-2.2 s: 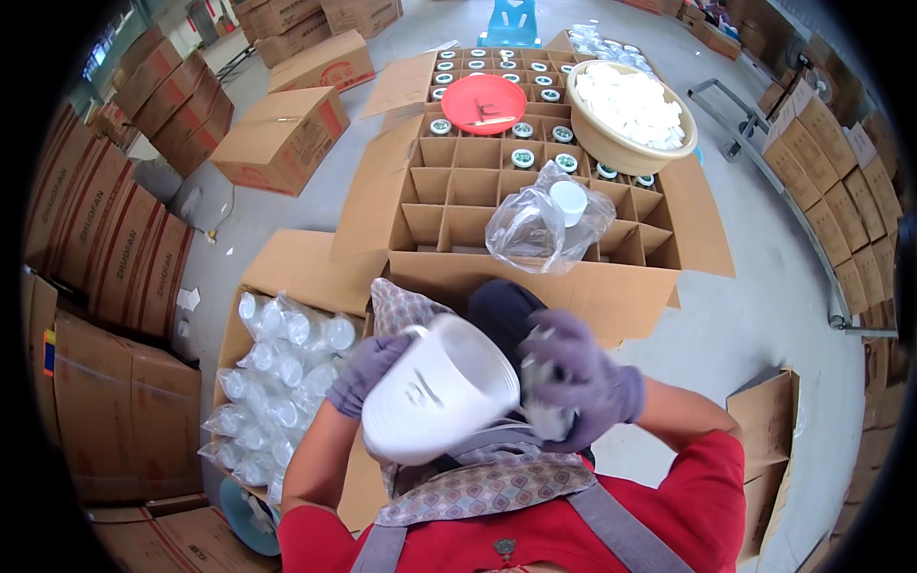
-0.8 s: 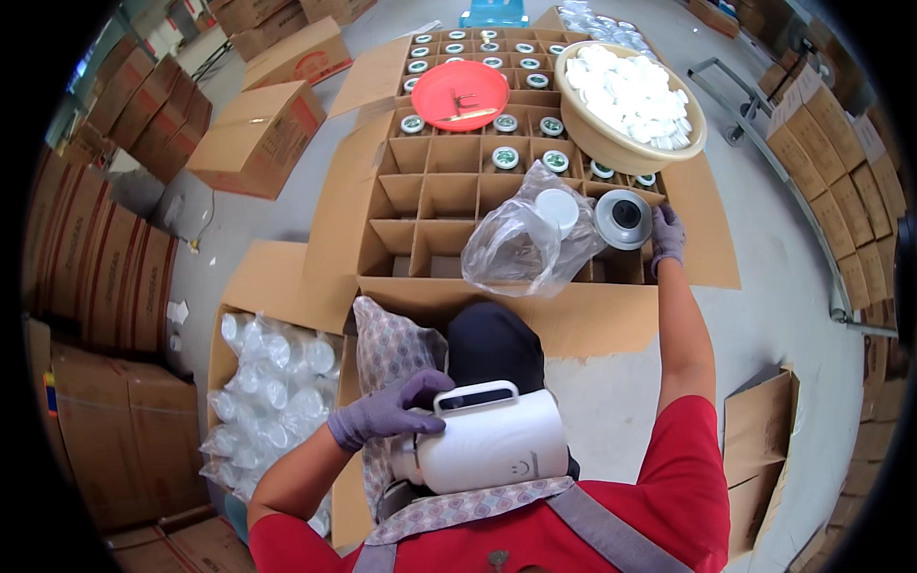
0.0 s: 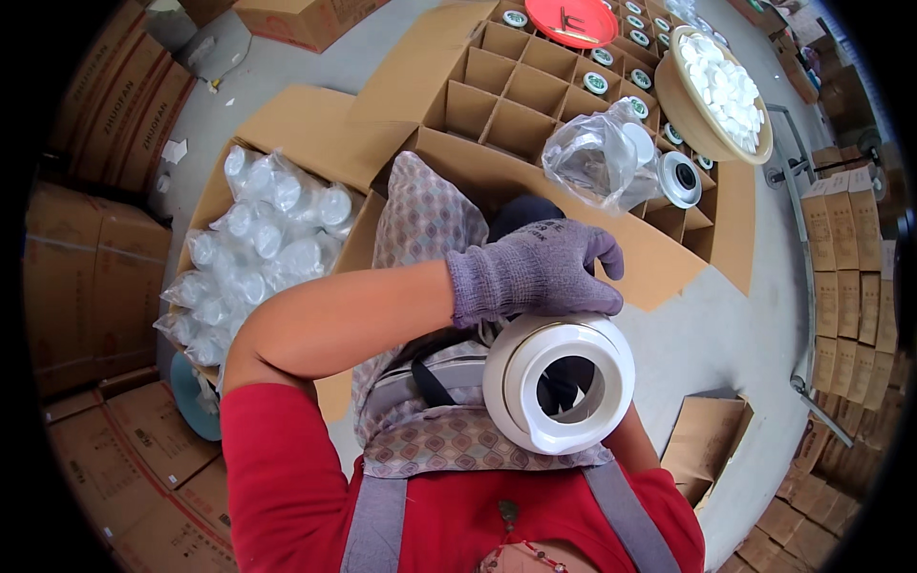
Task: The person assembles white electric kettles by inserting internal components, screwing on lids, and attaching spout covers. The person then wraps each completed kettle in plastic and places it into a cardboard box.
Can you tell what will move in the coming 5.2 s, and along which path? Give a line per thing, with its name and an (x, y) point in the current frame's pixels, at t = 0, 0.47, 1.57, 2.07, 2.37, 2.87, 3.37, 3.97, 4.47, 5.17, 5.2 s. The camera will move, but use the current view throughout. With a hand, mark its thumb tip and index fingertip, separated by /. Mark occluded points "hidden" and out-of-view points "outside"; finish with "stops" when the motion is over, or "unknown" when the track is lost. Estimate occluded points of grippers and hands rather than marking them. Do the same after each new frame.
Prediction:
white kettle body: (559, 381) (551, 407) (478, 178) (483, 166) (525, 251) (524, 321) (533, 316) (530, 314) (528, 317) (514, 325) (513, 325)
wooden-handled scraper: (579, 36) (579, 36) (586, 50) (597, 37) (601, 197) (606, 282) (596, 282) (588, 294) (596, 317) (592, 326) (591, 328)
left hand: (612, 308)/(597, 278) (492, 475)/(594, 361) (470, 203)/(478, 149) (496, 198)/(484, 128) (548, 283)/(544, 211) (587, 342)/(580, 275) (592, 337)/(581, 264) (591, 338)/(577, 279) (586, 355)/(585, 289) (582, 369)/(587, 296) (581, 370)/(587, 297)
right hand: (561, 287)/(543, 270) (558, 310)/(527, 304) (571, 39)/(578, 39) (595, 39)/(592, 43) (614, 210)/(600, 192) (633, 312)/(632, 295) (626, 298)/(618, 280) (617, 317)/(619, 310) (610, 324)/(624, 333) (602, 342)/(619, 351) (603, 343)/(620, 352)

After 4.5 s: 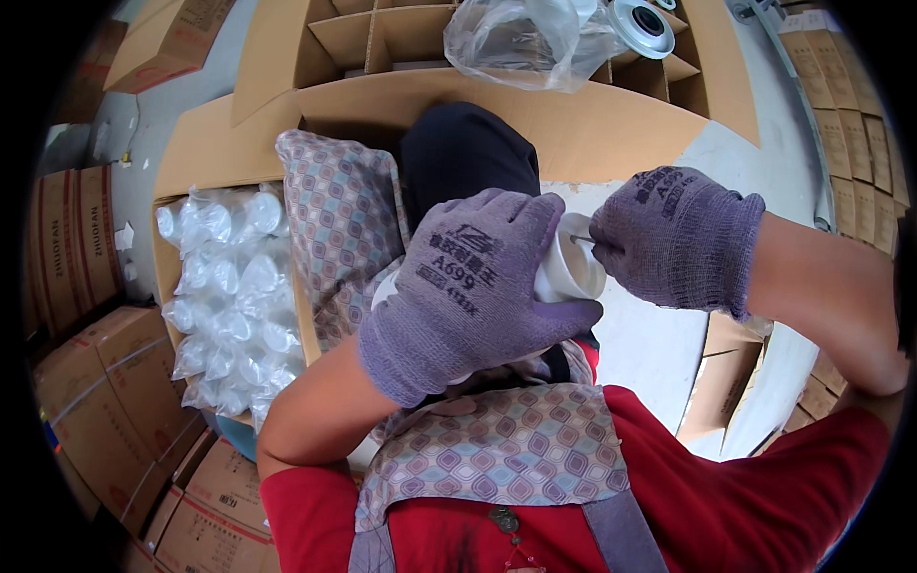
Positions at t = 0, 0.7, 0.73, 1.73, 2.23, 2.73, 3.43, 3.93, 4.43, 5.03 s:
white kettle body: (487, 284) (472, 300) (471, 301) (458, 280) (435, 297) (437, 349) (435, 370) (461, 332) (451, 302) (453, 297)
wooden-handled scraper: (586, 241) (583, 268) (583, 271) hidden hidden (499, 542) (602, 430) (561, 369) (579, 300) (655, 394)
left hand: (582, 311)/(556, 215) (583, 326)/(561, 229) (582, 328)/(561, 230) (590, 325)/(588, 301) (568, 320)/(558, 299) (466, 368)/(428, 319) (476, 402)/(439, 329) (520, 369)/(508, 276) (565, 346)/(550, 257) (562, 353)/(566, 274)
right hand: (607, 249)/(630, 251) (603, 277)/(629, 276) (604, 278)/(631, 277) (625, 351)/(607, 348) (550, 261)/(517, 289) (468, 403)/(435, 441) (580, 367)/(559, 362) (578, 369)/(591, 350) (600, 314)/(621, 304) (581, 358)/(592, 368)

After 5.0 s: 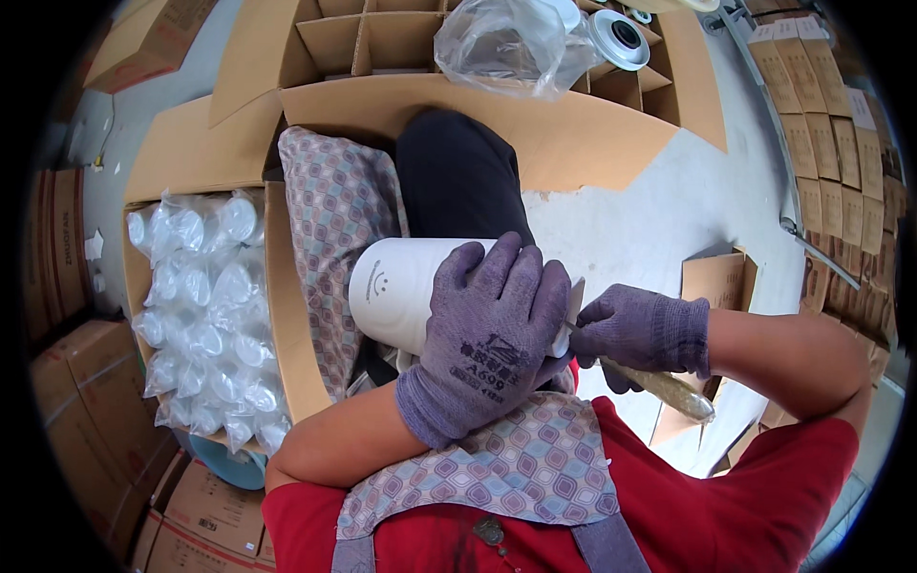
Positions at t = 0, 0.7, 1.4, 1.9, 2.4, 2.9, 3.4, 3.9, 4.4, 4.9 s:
white kettle body: (444, 298) (466, 298) (420, 282) (382, 291) (392, 262) (394, 257) (422, 289) (455, 282) (427, 258) (427, 258)
wooden-handled scraper: (652, 380) (680, 304) (498, 271) (453, 273) outside outside stops
silvery glass liner: outside outside outside outside outside outside outside outside outside (628, 33)
left hand: (554, 350)/(558, 270) (504, 366)/(486, 263) (416, 418)/(378, 418) (356, 402)/(303, 409) (250, 279)/(231, 230) (331, 225)/(323, 147) (469, 195)/(492, 122) (539, 196)/(552, 136) (552, 5)/outside (629, 110)/outside
right hand: (573, 353)/(583, 363) (684, 239)/(671, 245) (453, 347)/(410, 260) (438, 326)/(408, 274) outside outside (628, 48)/(656, 46) outside outside (677, 81)/(591, 34)

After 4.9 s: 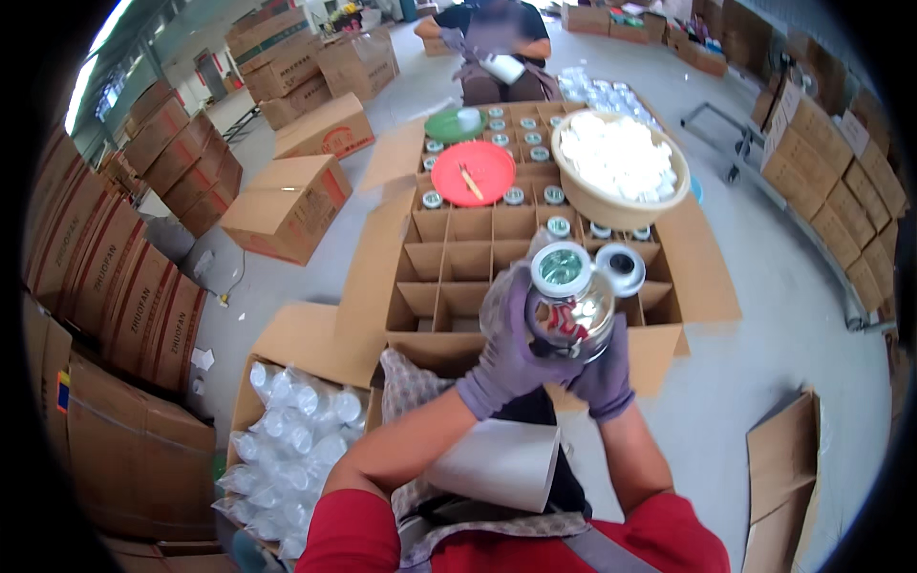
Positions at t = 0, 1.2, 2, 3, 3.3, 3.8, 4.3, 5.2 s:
white kettle body: (490, 464) (534, 494) (600, 503) (499, 473) (496, 439) (529, 443) (537, 468) (525, 475)
gray round kettle base: (619, 268) (619, 268) (619, 268) (614, 271) (628, 283) (504, 417) (489, 451) (522, 462)
silvery glass liner: (567, 301) hidden (535, 541) (500, 451) (489, 422) hidden hidden hidden
left hand: (572, 353)/(513, 269) (490, 467)/(466, 425) (513, 499)/(497, 462) (473, 470)/(466, 457) (429, 436)/(424, 432) (468, 449)/(457, 441) (475, 469)/(463, 461) (454, 459)/(465, 442)
right hand: (625, 310)/(567, 296) (557, 486)/(545, 459) (566, 489)/(554, 471) (627, 279)/(647, 276) (647, 279)/(644, 268) (562, 482)/(543, 428) (547, 498)/(503, 405) (641, 465)/(580, 480)

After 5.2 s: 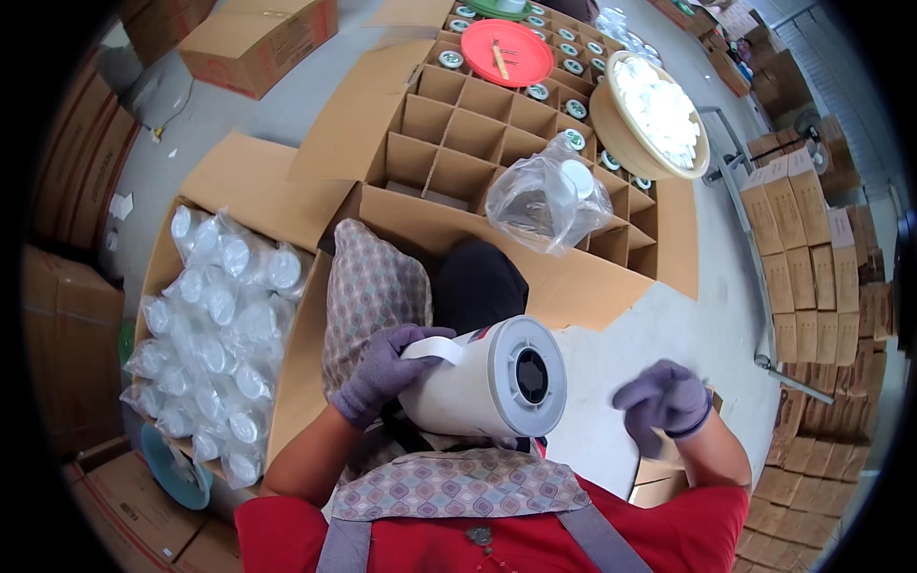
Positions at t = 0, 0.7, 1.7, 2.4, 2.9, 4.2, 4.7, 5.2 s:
white kettle body: (473, 381) (472, 369) (465, 353) (457, 277) (456, 262) (461, 421) (459, 408) (410, 292)
gray round kettle base: (527, 377) (538, 352) (490, 303) (461, 221) (459, 205) (529, 414) (523, 388) (419, 225)
two-pronged metal wrench: (502, 56) (502, 56) (502, 56) (502, 56) (491, 58) (565, 449) (532, 379) (517, 157)
left hand: (437, 360)/(446, 340) (481, 435)/(498, 403) (446, 383)/(434, 369) (406, 283)/(409, 269) (407, 270)/(413, 257) (465, 349)/(464, 344) (427, 368)/(419, 357) (354, 283)/(365, 291)
right hand: (682, 404)/(612, 409) (521, 292)/(508, 295) (475, 326)/(463, 280) (510, 66)/(522, 62) (492, 73)/(499, 66) (567, 426)/(542, 422) (537, 374)/(524, 366) (516, 171)/(509, 171)

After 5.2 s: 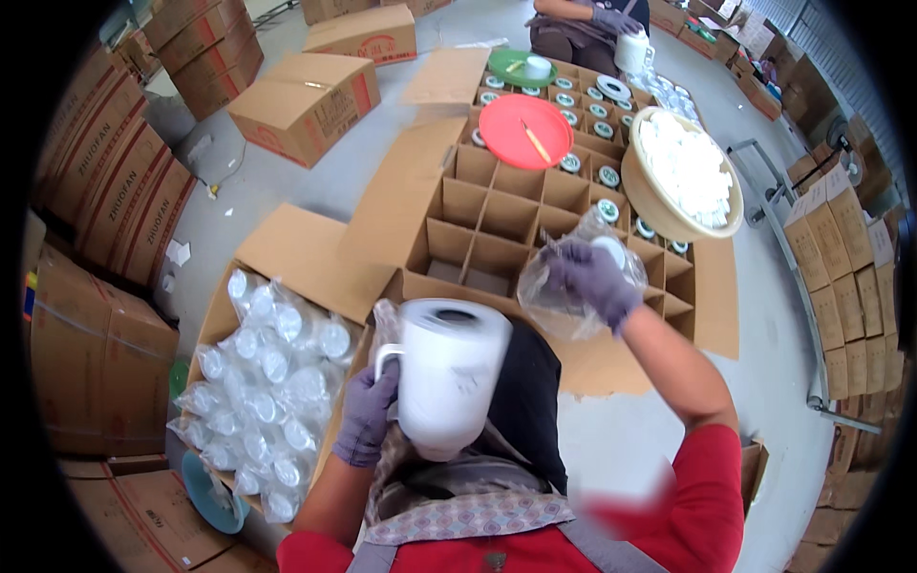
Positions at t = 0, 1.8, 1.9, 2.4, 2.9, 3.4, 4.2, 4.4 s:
white kettle body: (447, 375) (473, 335) (473, 333) (491, 330) (490, 362) (467, 375) (480, 384) (483, 387)
silvery glass liner: hidden (476, 345) (474, 344) (511, 349) (508, 381) (511, 393) (515, 411) (522, 416)
two-pronged metal wrench: (550, 246) (524, 142) stops
white threaded stopper: hidden hidden hidden hidden (647, 310) (508, 399) (592, 404) (576, 409)
left hand: (396, 366)/(407, 371) (449, 360)/(484, 360) (452, 359)/(486, 360) (454, 364)/(485, 372) (453, 397)/(480, 405) (438, 405)/(468, 408) (441, 412)/(467, 421) (435, 419)/(465, 425)
right hand: (549, 262)/(543, 261) (634, 230)/(627, 215) (670, 207)/(669, 198) (666, 171)/(678, 178) (631, 340)/(661, 264) (504, 430)/(499, 397) (596, 431)/(647, 391) (583, 428)/(622, 388)

